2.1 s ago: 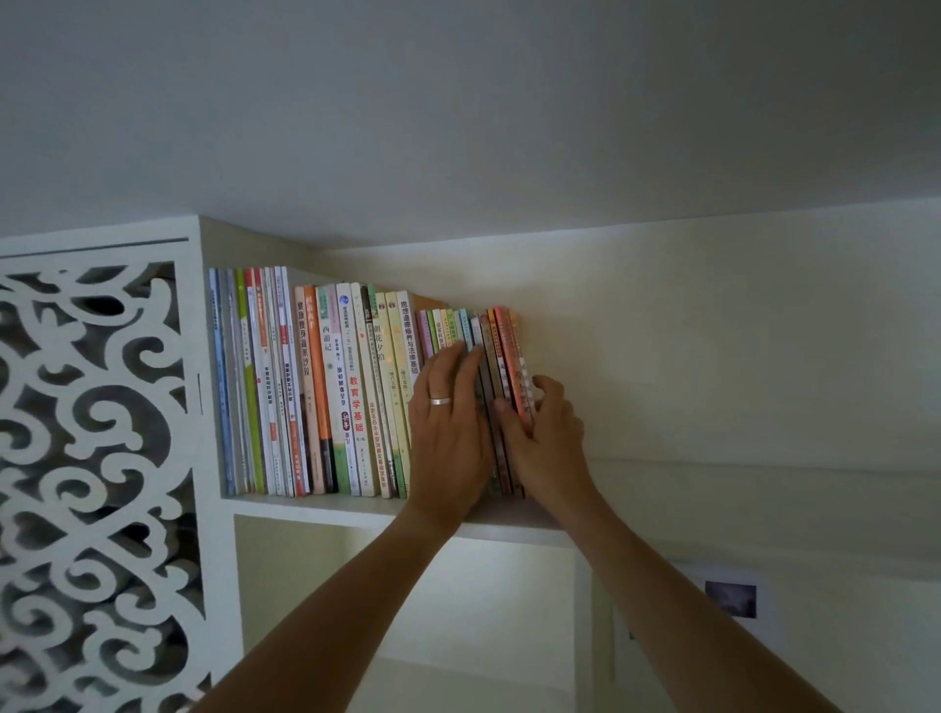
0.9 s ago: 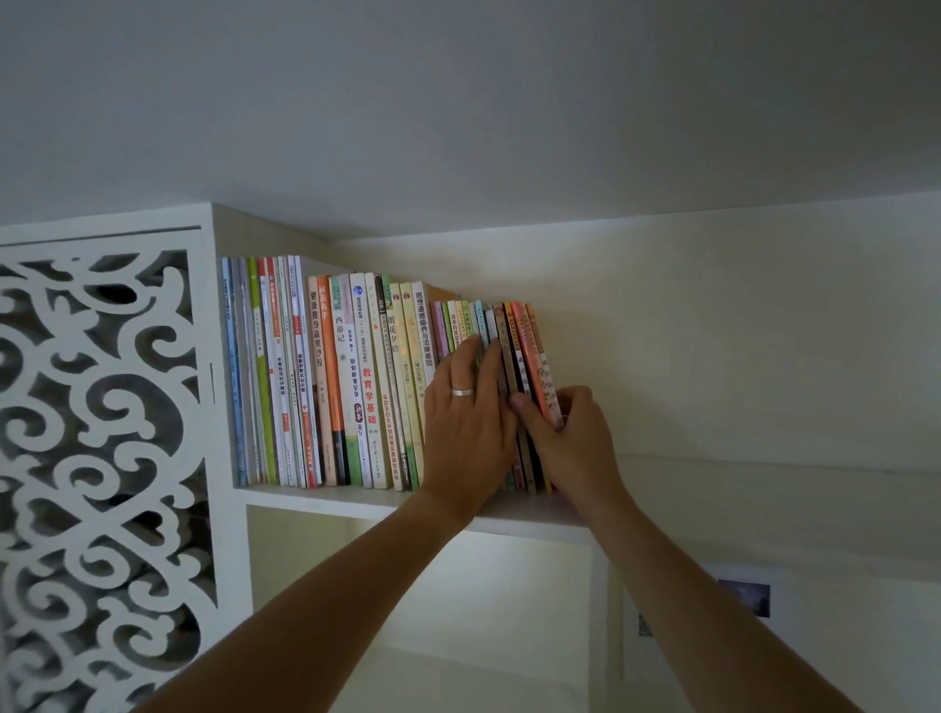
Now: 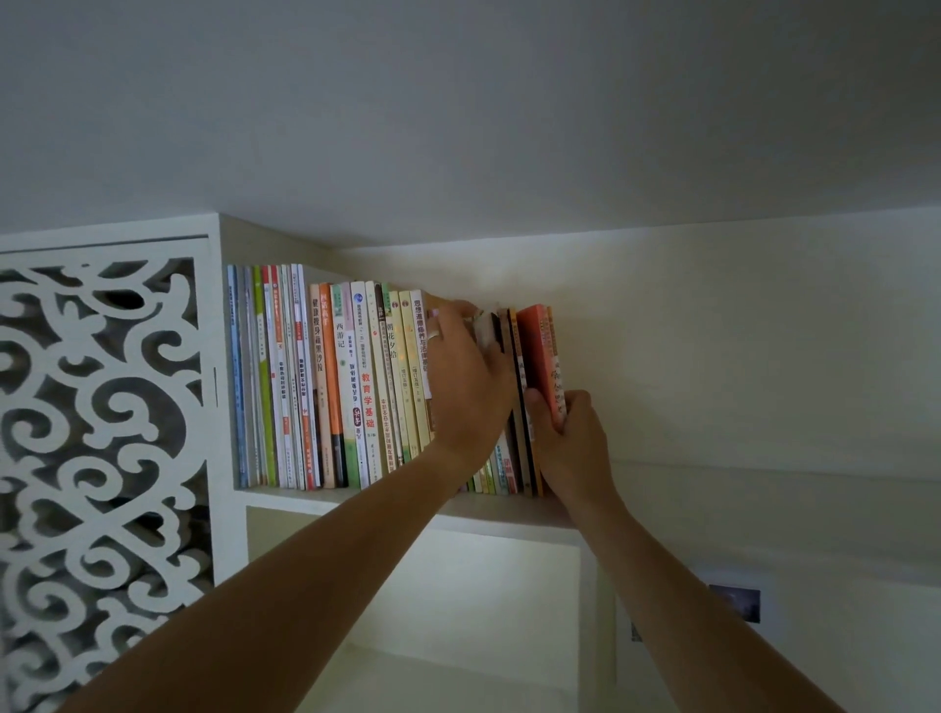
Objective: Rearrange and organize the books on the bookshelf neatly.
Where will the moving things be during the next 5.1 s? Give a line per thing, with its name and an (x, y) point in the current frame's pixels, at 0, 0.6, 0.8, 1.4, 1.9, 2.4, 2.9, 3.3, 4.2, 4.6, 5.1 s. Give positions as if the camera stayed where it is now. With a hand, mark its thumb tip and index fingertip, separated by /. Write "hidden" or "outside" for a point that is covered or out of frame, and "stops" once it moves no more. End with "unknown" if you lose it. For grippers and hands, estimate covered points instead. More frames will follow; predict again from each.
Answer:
thin white book with red spine label: (490, 368) (555, 465) (598, 473) (542, 395) (540, 389) (544, 394) (527, 394) (531, 396) (524, 391) (521, 393) (544, 392)
light blue paperback book: (481, 401) (481, 401) (481, 401) (481, 401) (481, 401) (481, 401) (481, 401) (481, 401) (481, 401) (481, 401) (478, 373)
bunch of orange, red and teal books: (540, 385) (563, 489) (563, 489) (563, 489) (519, 396) (523, 396) (505, 395) (504, 396) (494, 392) (489, 396) (513, 394)
left hand: (492, 338)/(485, 313) (564, 257)/(575, 224) (609, 266)/(625, 249) (489, 341)/(490, 325) (484, 362)/(476, 323) (505, 361)/(473, 319) (497, 360)/(461, 308) (468, 399)/(472, 357) (430, 393)/(415, 337) (453, 419)/(415, 349) (454, 446)/(488, 406)
right hand: (529, 389)/(546, 405) (664, 382)/(613, 382) (692, 370)/(635, 354) (522, 435)/(545, 387) (511, 412)/(536, 384) (509, 419)/(536, 395) (482, 463)/(522, 384) (504, 495)/(526, 386) (479, 482)/(515, 386) (466, 488)/(507, 382) (500, 478)/(533, 384)

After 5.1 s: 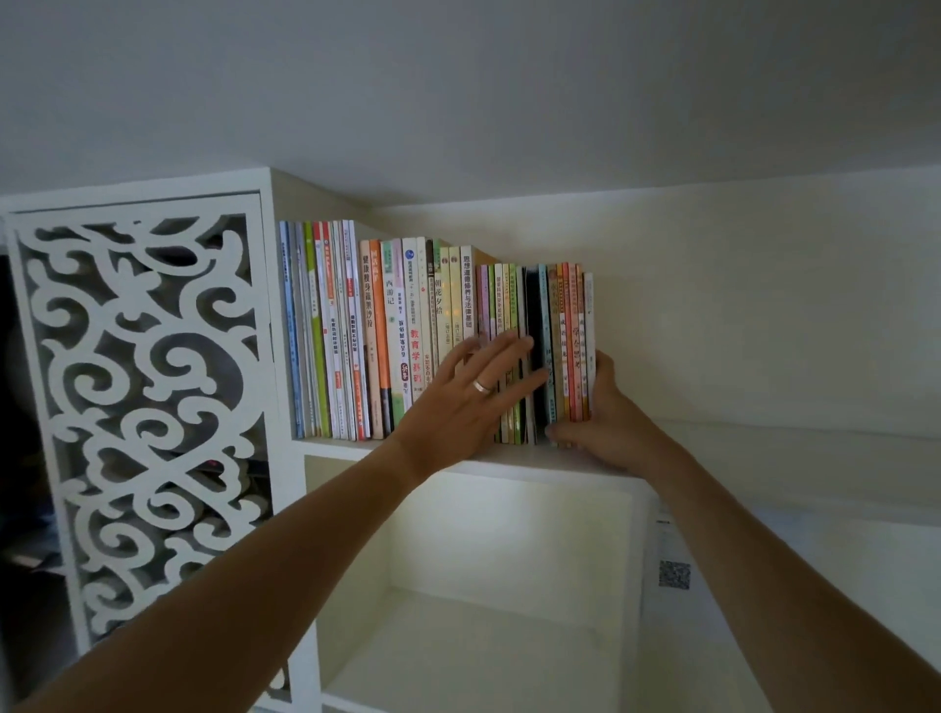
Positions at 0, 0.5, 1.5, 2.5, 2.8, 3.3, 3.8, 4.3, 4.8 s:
thin white book with red spine label: (591, 350) (614, 336) (631, 334) (659, 333) (662, 326) hidden hidden hidden (651, 328)
light blue paperback book: (526, 331) (525, 354) (528, 339) (553, 344) (558, 340) (605, 369) (609, 385) (593, 389) (586, 355)
bunch of orange, red and teal books: (568, 350) (585, 346) (608, 341) (634, 340) (634, 338) (629, 305) (624, 274) (650, 291) (630, 331)
left hand: (503, 401)/(538, 362) (502, 403)/(532, 390) (490, 271)/(486, 282) (502, 312)/(498, 292) (514, 305)/(509, 283) (541, 299)/(544, 303) (557, 316)/(554, 294) (682, 304)/(652, 346) (615, 285)/(619, 310)
right hand: (547, 432)/(579, 343) (550, 392)/(601, 320) (568, 385)/(616, 339) (576, 372)/(628, 343) (580, 371)/(628, 348) (640, 346)/(600, 374) (628, 356)/(599, 366) (622, 341)/(628, 354) (621, 337)/(621, 334)

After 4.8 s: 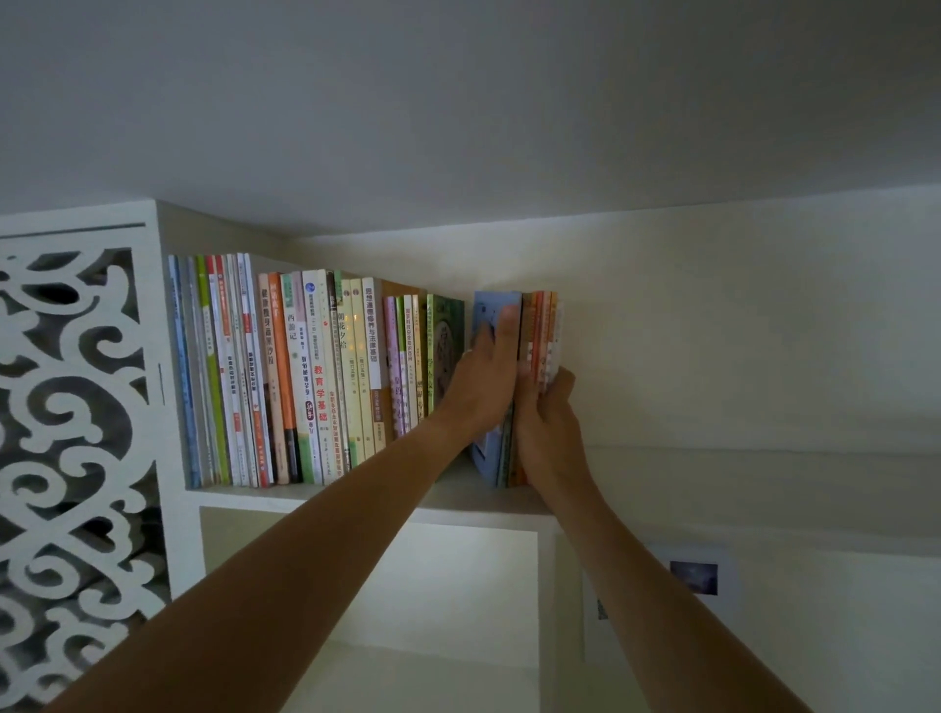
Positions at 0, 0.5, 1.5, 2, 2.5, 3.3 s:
thin white book with red spine label: (553, 357) (516, 362) (479, 388) stops
light blue paperback book: (496, 385) (468, 385) (432, 386) stops
bunch of orange, red and teal books: (535, 360) (495, 374) (458, 386) stops
left hand: (515, 315)/(529, 338) (436, 382)/(425, 342) (443, 378)/(410, 327) (402, 416)/(401, 362) (391, 410)/(327, 344) (355, 463)/(318, 398)
right hand: (521, 367)/(533, 362) (456, 403)/(504, 359) (455, 408)/(486, 359) (446, 442)/(487, 373) (440, 464)/(481, 371) (434, 484)/(465, 369)

